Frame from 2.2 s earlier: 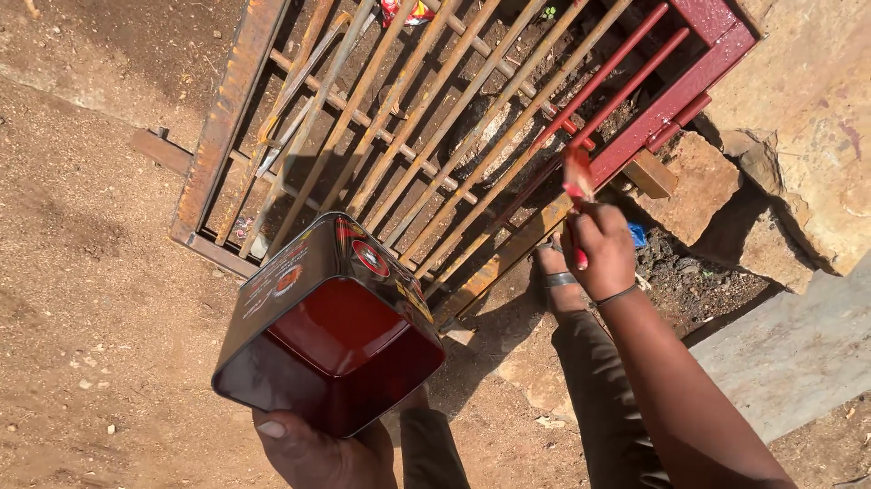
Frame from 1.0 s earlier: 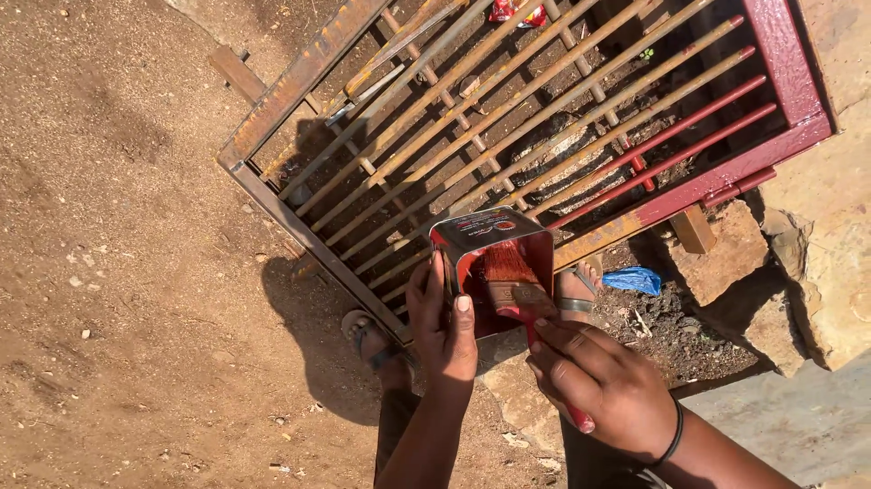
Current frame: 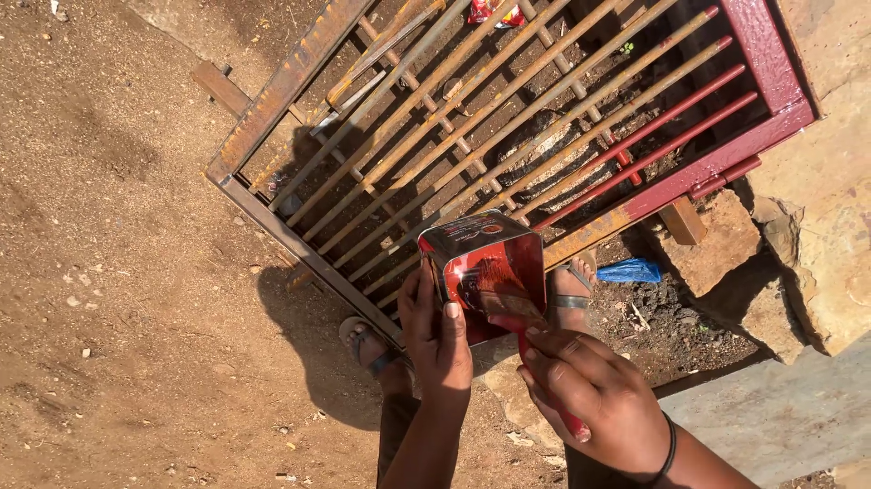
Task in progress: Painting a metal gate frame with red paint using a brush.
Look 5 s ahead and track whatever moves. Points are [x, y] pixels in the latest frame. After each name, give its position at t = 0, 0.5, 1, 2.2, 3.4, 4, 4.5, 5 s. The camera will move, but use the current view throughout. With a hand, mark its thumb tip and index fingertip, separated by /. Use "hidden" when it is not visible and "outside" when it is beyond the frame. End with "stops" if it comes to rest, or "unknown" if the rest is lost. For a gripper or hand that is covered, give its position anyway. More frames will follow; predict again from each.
open square metal paint tin: [482, 274] [495, 281] [491, 274] [501, 271] [516, 274] [518, 271] [512, 269] [509, 266]
red-handled paintbrush: [525, 337] [533, 318] [535, 340] [549, 346] [580, 307] [570, 317] [562, 335] [582, 313]
left hand: [454, 304]/[429, 264] [461, 310]/[438, 267] [460, 305]/[434, 263] [460, 302]/[441, 260] [489, 300]/[459, 255] [486, 301]/[459, 255] [478, 296]/[455, 252] [461, 294]/[445, 248]
right hand: [531, 378]/[529, 351] [527, 341]/[543, 320] [540, 382]/[549, 358] [553, 382]/[565, 355] [576, 328]/[601, 313] [566, 338]/[586, 320] [563, 353]/[576, 344] [574, 328]/[595, 313]

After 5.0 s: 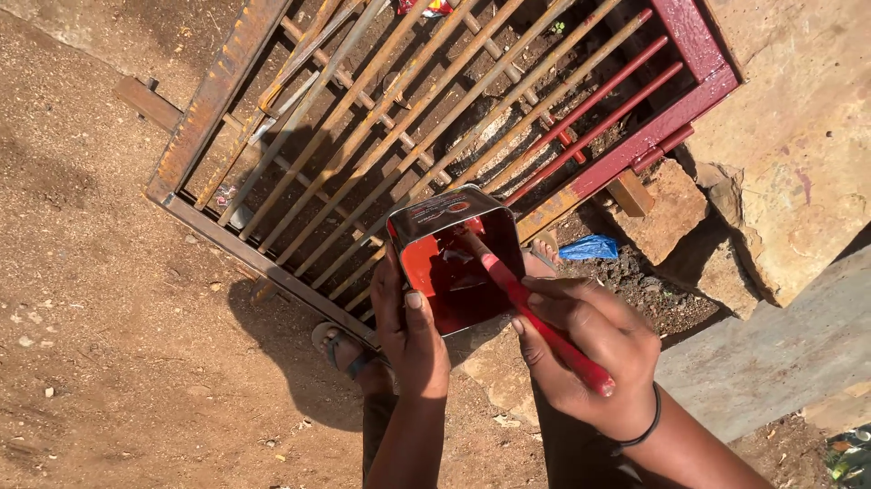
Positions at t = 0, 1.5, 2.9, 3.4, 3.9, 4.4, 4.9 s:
open square metal paint tin: [457, 259] [455, 256] [456, 262] [489, 263] [496, 178] [485, 196] [429, 260]
red-handled paintbrush: [524, 302] [531, 283] [524, 309] [562, 300] [557, 299] [552, 299] [548, 298]
left hand: [409, 294]/[391, 248] [421, 291]/[396, 246] [426, 296]/[398, 249] [450, 294]/[420, 248] [469, 206]/[473, 204] [453, 230]/[413, 202] [400, 291]/[372, 249]
right hand: [519, 318]/[536, 301] [516, 308]/[538, 290] [520, 330]/[527, 310] [577, 315]/[597, 299] unknown

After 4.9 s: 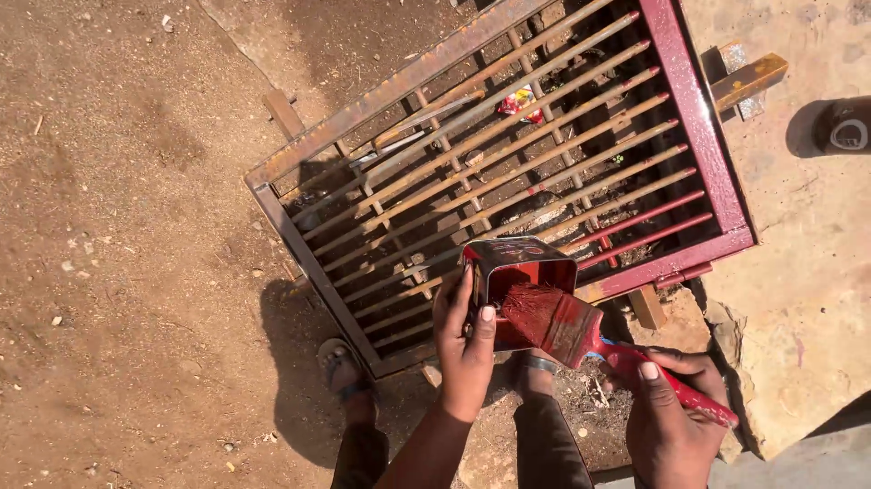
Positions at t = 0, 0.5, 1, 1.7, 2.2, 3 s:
open square metal paint tin: [520, 291] [519, 289] [511, 282] [608, 263] [830, 241] [848, 231]
red-handled paintbrush: [610, 353] [667, 367] [564, 384] [703, 382] [867, 365] [864, 330]
left hand: [490, 308]/[474, 270] [489, 304]/[468, 267] [479, 299]/[464, 262] [572, 272]/[558, 236] [807, 227]/[787, 197] [843, 203]/[850, 177]
right hand: [650, 366]/[655, 361] [707, 387]/[710, 395] [576, 431]/[577, 406] [728, 420]/[734, 404] outside outside

